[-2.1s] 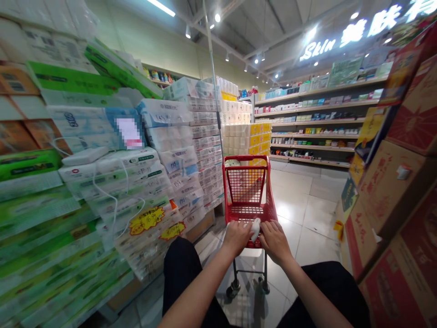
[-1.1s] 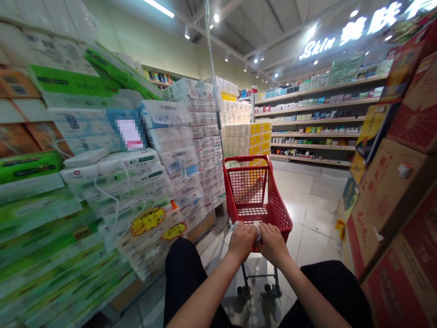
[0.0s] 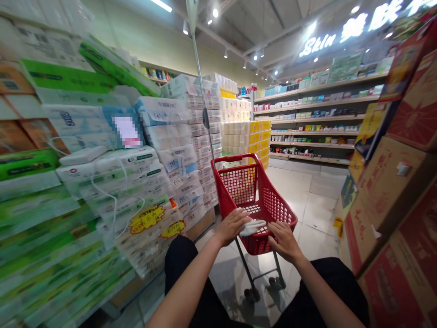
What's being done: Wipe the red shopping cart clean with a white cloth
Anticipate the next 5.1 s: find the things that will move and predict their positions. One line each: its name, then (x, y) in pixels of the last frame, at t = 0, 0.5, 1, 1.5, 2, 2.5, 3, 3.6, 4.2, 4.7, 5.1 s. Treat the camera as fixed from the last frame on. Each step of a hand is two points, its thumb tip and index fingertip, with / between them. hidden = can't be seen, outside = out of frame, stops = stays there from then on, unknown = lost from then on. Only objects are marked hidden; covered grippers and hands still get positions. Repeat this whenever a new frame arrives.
red shopping cart: (253, 202) (252, 203) (247, 201) (245, 202) (243, 201) (244, 200) stops
white cloth: (251, 227) (260, 223) (256, 216) (258, 217) (253, 212) (241, 204) (251, 210) (263, 216) (262, 219) (248, 210) (270, 223)
left hand: (246, 227)/(252, 221) (256, 230)/(260, 219) (248, 218)/(254, 209) (260, 227)/(264, 215) (252, 224)/(255, 209) (237, 219)/(242, 203) (241, 224)/(250, 206) (257, 238)/(265, 216) (261, 243)/(264, 216) (241, 228)/(249, 208) (268, 249)/(276, 223)
right hand: (271, 236)/(269, 235) (260, 236)/(260, 235) (264, 230)/(266, 231) (267, 228)/(266, 226) (265, 225)/(266, 224) (262, 225)/(265, 225) (264, 224)/(266, 224) (267, 226)/(267, 225) (271, 228)/(272, 224) (263, 230)/(267, 228) (278, 231)/(277, 228)

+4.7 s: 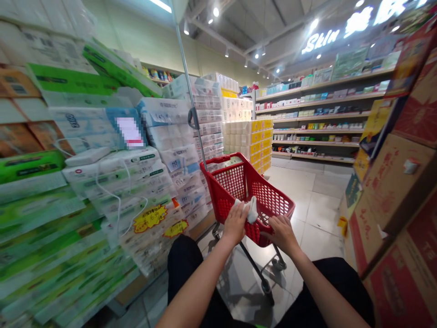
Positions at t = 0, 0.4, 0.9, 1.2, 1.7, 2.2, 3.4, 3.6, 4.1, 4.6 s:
white cloth: (250, 210) (272, 223) (255, 210) (259, 212) (250, 205) (253, 207) (259, 215) (256, 215) (242, 211) (247, 229)
left hand: (243, 227)/(250, 207) (270, 248)/(278, 223) (246, 226)/(255, 206) (258, 233)/(262, 209) (248, 223)/(253, 201) (243, 225)/(252, 204) (258, 237)/(261, 212) (252, 232)/(258, 212) (237, 227)/(245, 209) (241, 245)/(248, 222)
right hand: (265, 229)/(269, 227) (280, 231)/(279, 227) (274, 229)/(282, 229) (269, 223)/(271, 221) (276, 221)/(282, 218) (277, 220)/(284, 220) (268, 229)/(268, 230) (263, 229)/(263, 227) (260, 240)/(261, 232) (255, 236)/(259, 231)

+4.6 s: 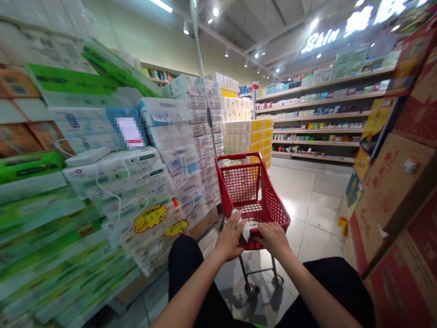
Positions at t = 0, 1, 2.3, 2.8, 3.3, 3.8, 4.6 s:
red shopping cart: (251, 199) (260, 201) (250, 201) (247, 199) (245, 199) (243, 200) (255, 201)
white cloth: (247, 229) (254, 240) (255, 240) (258, 228) (271, 225) (264, 220) (267, 222)
left hand: (241, 245)/(249, 222) (248, 240)/(252, 221) (226, 222)/(233, 210) (244, 224)/(249, 219) (259, 236)/(261, 230) (250, 236)/(252, 232) (253, 235)/(244, 235)
right hand: (255, 236)/(260, 231) (256, 226)/(255, 218) (260, 234)/(257, 232) (257, 230)/(253, 227) (274, 222)/(266, 219) (266, 214)/(261, 212) (267, 217)/(263, 214)

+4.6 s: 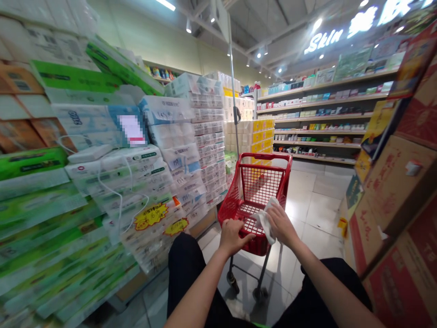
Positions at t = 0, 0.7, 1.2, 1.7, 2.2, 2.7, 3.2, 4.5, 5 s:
white cloth: (268, 221) (261, 228) (269, 213) (250, 229) (268, 210) (259, 221) (271, 204) (266, 205) (250, 225)
left hand: (254, 234)/(244, 234) (247, 228)/(239, 229) (250, 230)/(241, 232) (238, 218)/(237, 226) (259, 231)/(254, 226) (254, 231)/(251, 233) (246, 232)/(239, 234) (249, 233)/(244, 232) (246, 234)/(244, 232)
right hand: (268, 216)/(264, 214) (259, 222)/(257, 220) (270, 208)/(266, 204) (251, 226)/(247, 222) (268, 205)/(264, 201) (260, 216)/(257, 212) (271, 203)/(268, 198) (269, 212)/(265, 200) (257, 226)/(251, 214)

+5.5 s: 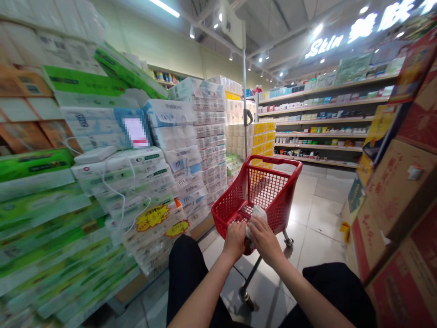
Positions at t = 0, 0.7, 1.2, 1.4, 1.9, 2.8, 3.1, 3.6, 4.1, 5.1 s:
white cloth: (255, 220) (270, 224) (268, 225) (269, 233) (258, 232) (257, 233) (267, 231) (264, 233) (267, 253) (266, 255)
left hand: (247, 235)/(247, 232) (244, 231)/(241, 221) (254, 239)/(251, 229) (244, 235)/(246, 227) (245, 234)/(250, 229) (250, 234)/(257, 224) (252, 235)/(257, 219) (254, 223)/(260, 219) (274, 238)/(274, 233) (266, 241)/(268, 239)
right hand: (253, 231)/(247, 224) (267, 228)/(262, 222) (256, 230)/(254, 224) (269, 232)/(267, 224) (260, 230)/(261, 230) (262, 241)/(258, 225) (275, 226)/(272, 223) (262, 248)/(258, 243) (280, 229)/(275, 225) (271, 233)/(269, 238)

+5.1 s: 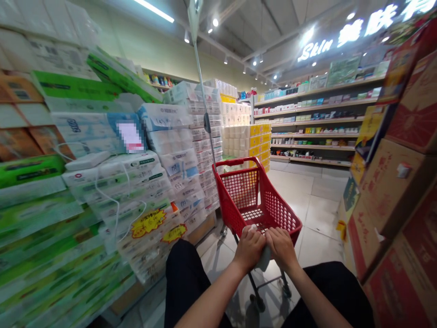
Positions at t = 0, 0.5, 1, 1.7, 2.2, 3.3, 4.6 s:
white cloth: (263, 256) (255, 244) (263, 239) (258, 233) (231, 211) (238, 217) (233, 202)
left hand: (263, 243)/(265, 240) (260, 235)/(262, 230) (263, 229)/(267, 223) (272, 235)/(274, 228) (248, 220)/(251, 215) (251, 228)/(256, 223) (243, 214)/(246, 213)
right hand: (267, 234)/(265, 239) (275, 229)/(274, 235) (276, 231)/(276, 236) (275, 236)/(278, 238) (268, 236)/(276, 240) (269, 242)/(275, 246) (259, 242)/(259, 236)

